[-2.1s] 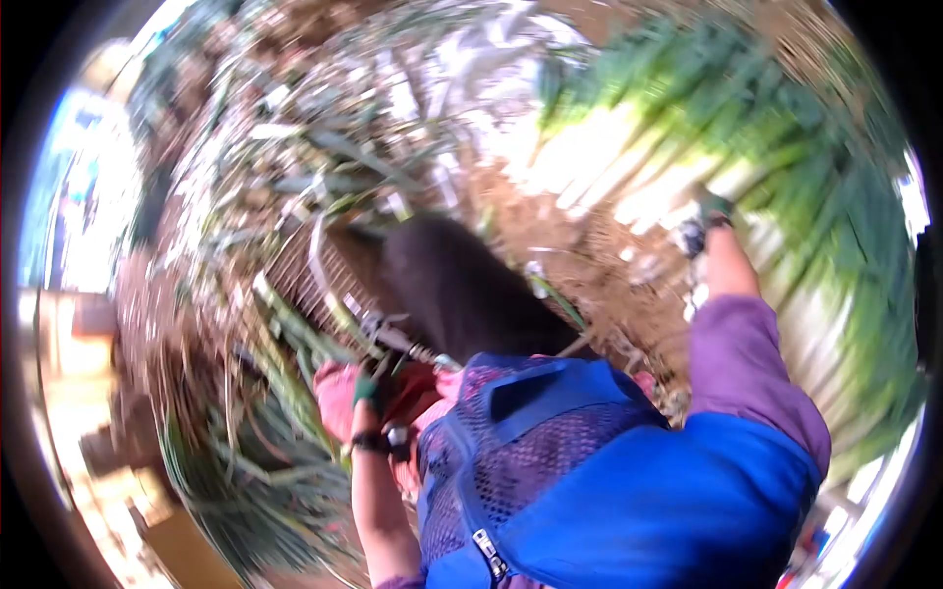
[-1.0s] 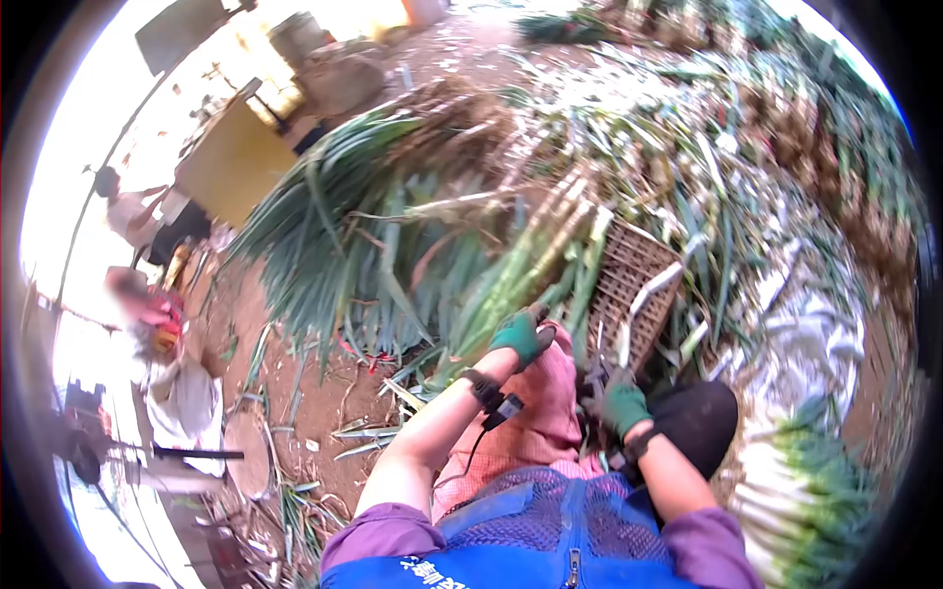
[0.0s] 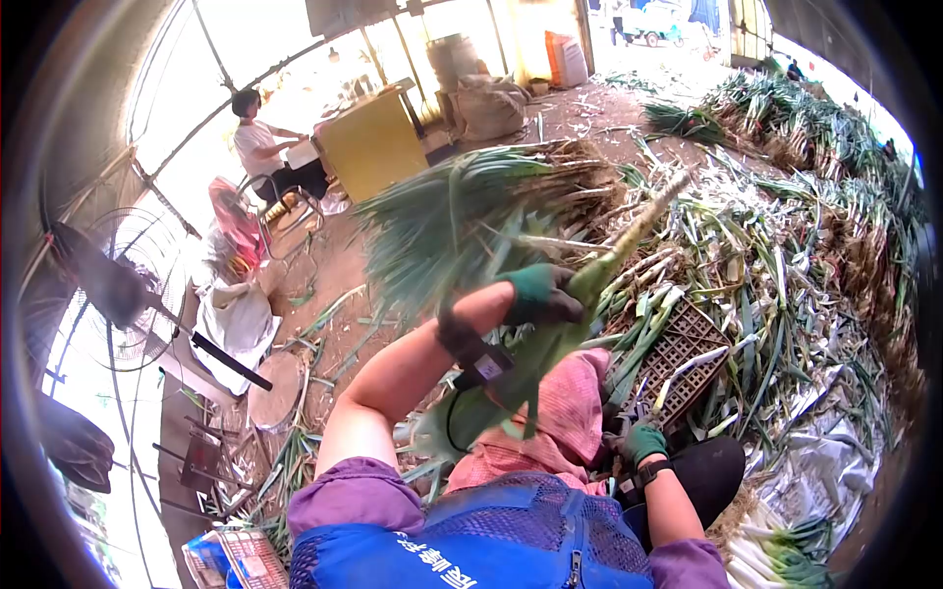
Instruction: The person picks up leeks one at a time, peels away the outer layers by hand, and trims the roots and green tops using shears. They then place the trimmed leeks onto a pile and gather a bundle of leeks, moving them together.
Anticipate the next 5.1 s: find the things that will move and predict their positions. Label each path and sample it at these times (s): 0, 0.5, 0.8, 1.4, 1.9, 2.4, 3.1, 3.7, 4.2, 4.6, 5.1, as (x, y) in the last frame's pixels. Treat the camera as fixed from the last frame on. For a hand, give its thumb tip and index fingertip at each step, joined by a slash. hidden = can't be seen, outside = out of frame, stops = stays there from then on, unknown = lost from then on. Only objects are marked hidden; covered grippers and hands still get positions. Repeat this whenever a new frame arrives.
metal trimming tool with hose: (631, 415) (639, 420) (635, 418) (636, 415) (634, 415) (642, 412) (599, 425) (612, 419) (645, 375) (651, 370) (665, 348)
leek: (589, 283) (576, 389) (585, 393) (580, 392) (578, 393) (595, 373) (590, 382) (596, 384) (605, 372) (608, 369) (619, 360)
leek: hidden hidden hidden hidden hidden (571, 323) (571, 323) (571, 323) (571, 323) (571, 323) (591, 303)
left hand: (580, 315)/(581, 301) (569, 408)/(562, 401) (571, 411)/(566, 402) (569, 409)/(564, 402) (567, 407)/(562, 402) (586, 391)/(582, 387) (580, 379)/(575, 387) (596, 370)/(591, 375) (600, 383)/(603, 380) (597, 383)/(589, 388) (587, 302)/(579, 294)
right hand: (606, 437)/(655, 412) (611, 450)/(652, 426) (609, 449)/(653, 430) (608, 443)/(652, 427) (608, 445)/(652, 427) (624, 435)/(639, 430) (587, 460)/(600, 441) (594, 448)/(608, 440) (628, 393)/(637, 398) (639, 387)/(652, 391) (649, 370)/(663, 365)

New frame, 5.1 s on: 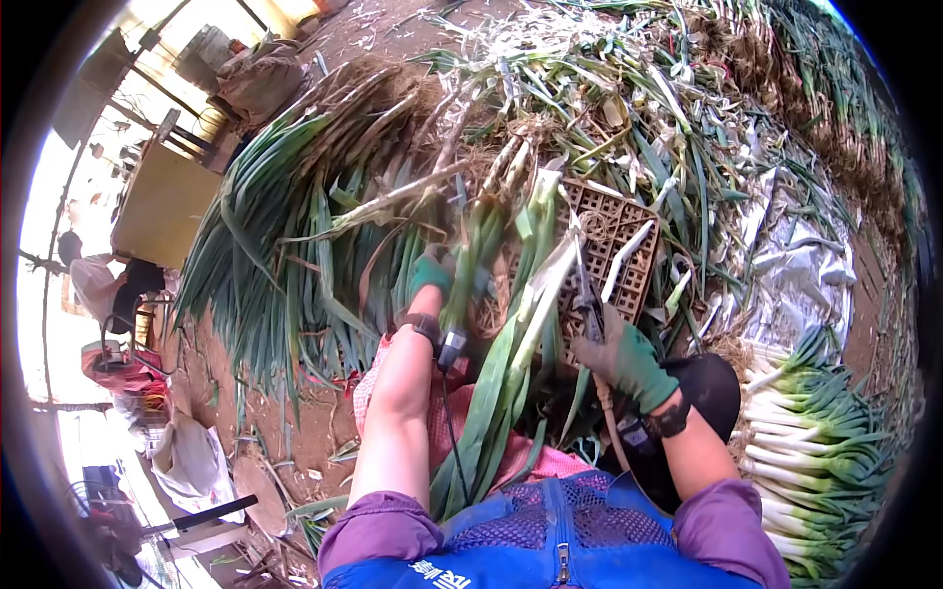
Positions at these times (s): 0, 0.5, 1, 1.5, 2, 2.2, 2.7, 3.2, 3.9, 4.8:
metal trimming tool with hose: (586, 297) (588, 310) (588, 353) (558, 426) (539, 415) (560, 346) (573, 299) (585, 300) (610, 280) (626, 293)
leek: (460, 250) (446, 216) (283, 193) (492, 322) (499, 320) (509, 322) stops
leek: (486, 228) (486, 228) (486, 228) (486, 228) (486, 228) (486, 228) (486, 228) (486, 228) (494, 224) (420, 158)
left hand: (454, 255)/(440, 246) (450, 243)/(437, 234) (294, 232)/(273, 205) (507, 357)/(501, 328) (500, 343)/(496, 330) (503, 344)/(497, 331) (501, 346)/(497, 337) (496, 361)/(494, 356) (480, 235)/(472, 227) (417, 190)/(405, 176)
right hand: (580, 345)/(594, 317) (581, 357)/(602, 306) (579, 394)/(590, 360) (565, 485)/(566, 441) (541, 462)/(548, 428) (550, 389)/(562, 369) (560, 333)/(567, 335) (576, 332)/(587, 345) (600, 323)/(608, 313) (616, 329)/(615, 316)

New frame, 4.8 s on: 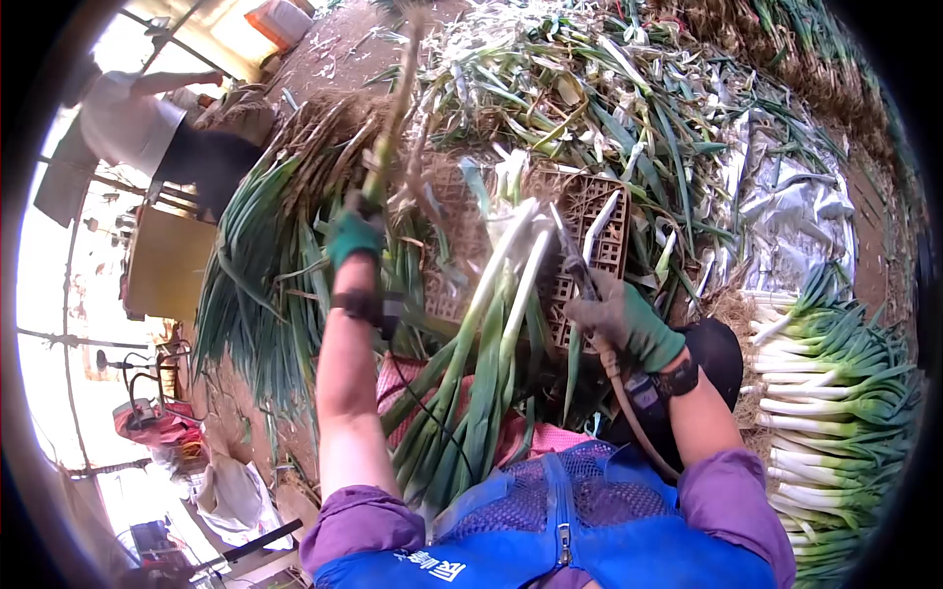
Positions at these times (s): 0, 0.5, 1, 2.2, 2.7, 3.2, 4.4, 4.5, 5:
metal trimming tool with hose: (578, 269) (541, 372) (505, 429) (487, 407) (499, 395) (503, 369) (497, 292) (498, 280) (508, 334)
leek: (374, 184) (347, 266) (454, 344) (440, 337) (451, 345) (458, 344) (438, 362) (434, 362) (413, 344)
left hand: (379, 213)/(367, 202) (362, 282)/(351, 258) (446, 323)/(446, 311) (437, 308)/(431, 306) (448, 310)/(436, 308) (446, 327)/(436, 319) (436, 345)/(424, 333) (435, 344)/(423, 333) (417, 330)/(413, 324)
right hand: (571, 306)/(574, 293) (539, 377)/(540, 367) (510, 444)/(522, 430) (496, 432)/(508, 412) (495, 414)/(513, 406) (496, 372)/(509, 368) (484, 288)/(493, 285) (484, 281)/(495, 279) (501, 347)/(519, 321)

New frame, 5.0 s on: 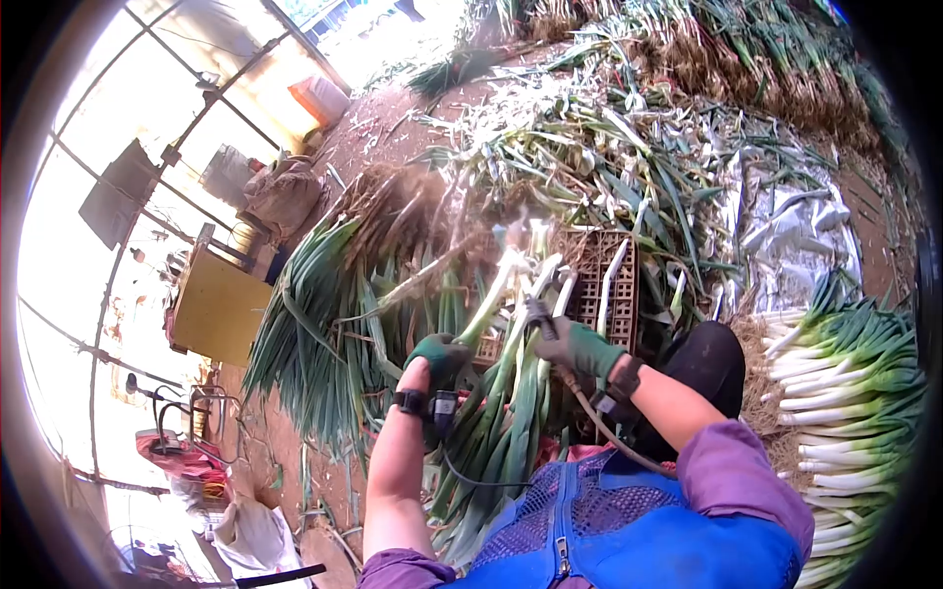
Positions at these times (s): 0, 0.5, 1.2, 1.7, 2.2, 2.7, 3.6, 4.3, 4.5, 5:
metal trimming tool with hose: (541, 317) (563, 338) (593, 368) stops
leek: (544, 368) (544, 368) (544, 368) (544, 368) (544, 368) (540, 357) (467, 378) (474, 398) (486, 392) (511, 395)
leek: (513, 339) (513, 339) (513, 339) (513, 339) (522, 332) (520, 335) (456, 350) (458, 368) (472, 355) (501, 359)
leek: (471, 333) (497, 350) (476, 375) (435, 354) (519, 356) (502, 336) (466, 354) (470, 372) (480, 364) (506, 365)
peeled outer leek leaf: hidden hidden (576, 291) (692, 199) hidden hidden hidden hidden hidden hidden
peeled outer leek layer: hidden hidden hidden hidden hidden hidden (526, 318) (596, 286) (605, 309) (592, 302)
left hand: (466, 351)/(463, 349) (488, 384)/(479, 366) (478, 395)/(485, 378) (449, 374)/(451, 372) (528, 366)/(513, 347) (513, 354)/(509, 341) (481, 368)/(479, 348) (485, 392)/(486, 375) (501, 376)/(496, 362) (525, 387)/(521, 370)
right hand: (536, 349)/(550, 336) (535, 274)/(531, 274) (592, 262)/(575, 256) (810, 171)/(803, 189) (585, 362)/(584, 353) (549, 366)/(539, 365) (586, 265)/(574, 257) (701, 155)/(706, 162) (685, 171)/(677, 165) (658, 166)/(658, 168)

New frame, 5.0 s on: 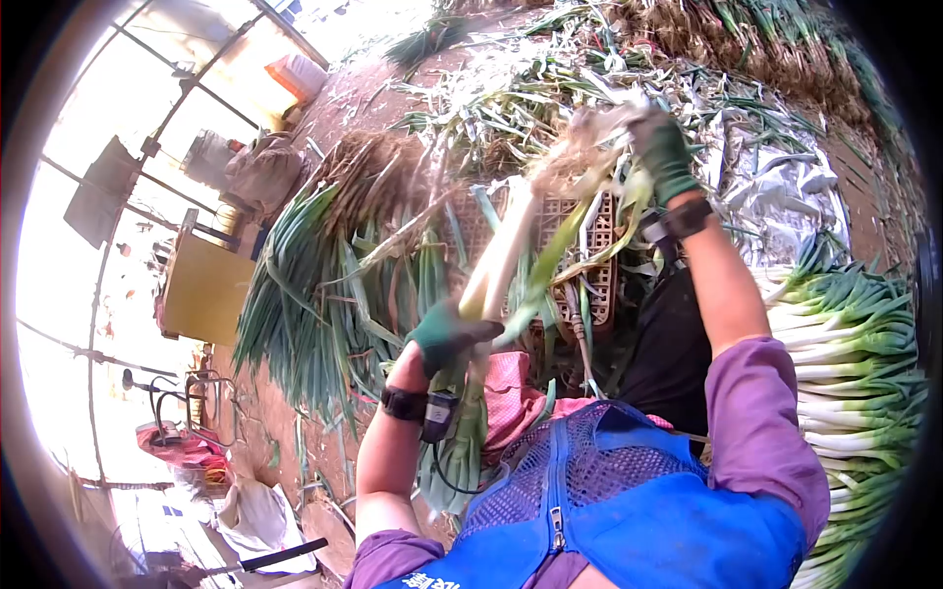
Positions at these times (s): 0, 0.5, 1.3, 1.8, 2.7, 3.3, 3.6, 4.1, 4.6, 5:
leek: (480, 331) (427, 322) (450, 352) (431, 362) (245, 511) (228, 413) (287, 388) (523, 388) hidden (834, 541)
leek: (471, 299) (405, 290) (405, 306) (399, 342) (253, 542) (227, 434) (277, 408) (520, 388) (913, 335) (832, 534)
leek: (479, 306) (418, 298) (409, 301) (321, 309) (220, 465) (222, 402) (277, 375) (508, 369) (916, 365) (832, 545)
peeled outer leek layer: (563, 243) (536, 385) hidden hidden hidden hidden hidden hidden hidden hidden
left hand: (498, 328)/(494, 313) (429, 313)/(434, 301) (415, 292)/(427, 298) (328, 282)/(341, 276) (163, 537)/(135, 482) (196, 369)/(198, 353) (285, 341)/(285, 335) (538, 394)/(534, 353) unknown
right hand: (622, 109)/(623, 112) (616, 401)/(603, 398) (444, 248)/(438, 249) (409, 164)/(394, 173) (378, 341)/(342, 274) (566, 277)/(576, 277) (555, 60)/(548, 34) (576, 396)/(562, 362) (876, 435)/(891, 414) (820, 533)/(822, 543)

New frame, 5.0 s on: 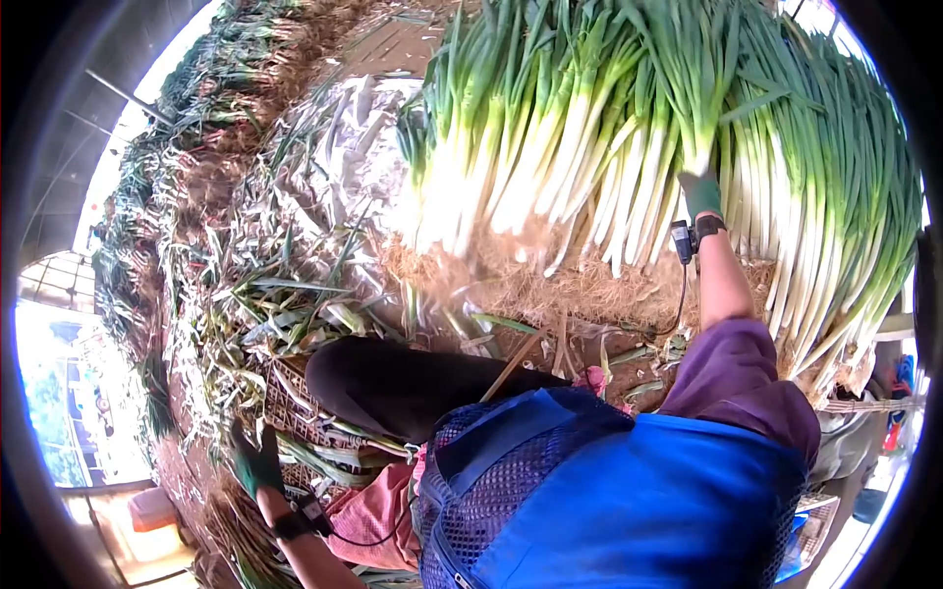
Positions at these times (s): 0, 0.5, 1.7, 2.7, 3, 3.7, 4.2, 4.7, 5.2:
leek: (698, 147) (713, 163) hidden hidden hidden hidden hidden hidden hidden
leek: (693, 147) (703, 163) hidden hidden hidden hidden hidden hidden hidden
leek: (704, 147) (719, 163) hidden hidden hidden hidden hidden hidden hidden
tied bundle of leeks: hidden hidden outside outside (271, 586) (282, 571) (291, 564) stops
left hand: (267, 428)/(236, 417) (323, 456)/(311, 451) outside outside outside outside (267, 584)/(278, 588) (271, 576)/(275, 576) (274, 570)/(278, 572)
right hand: (682, 171)/(698, 163) (696, 184)/(716, 190) (251, 472)/(248, 468) outside/(250, 584) (248, 588)/(251, 580) (253, 574)/(254, 566) (268, 553)/(267, 550) (246, 573)/(246, 567) (261, 564)/(260, 556)

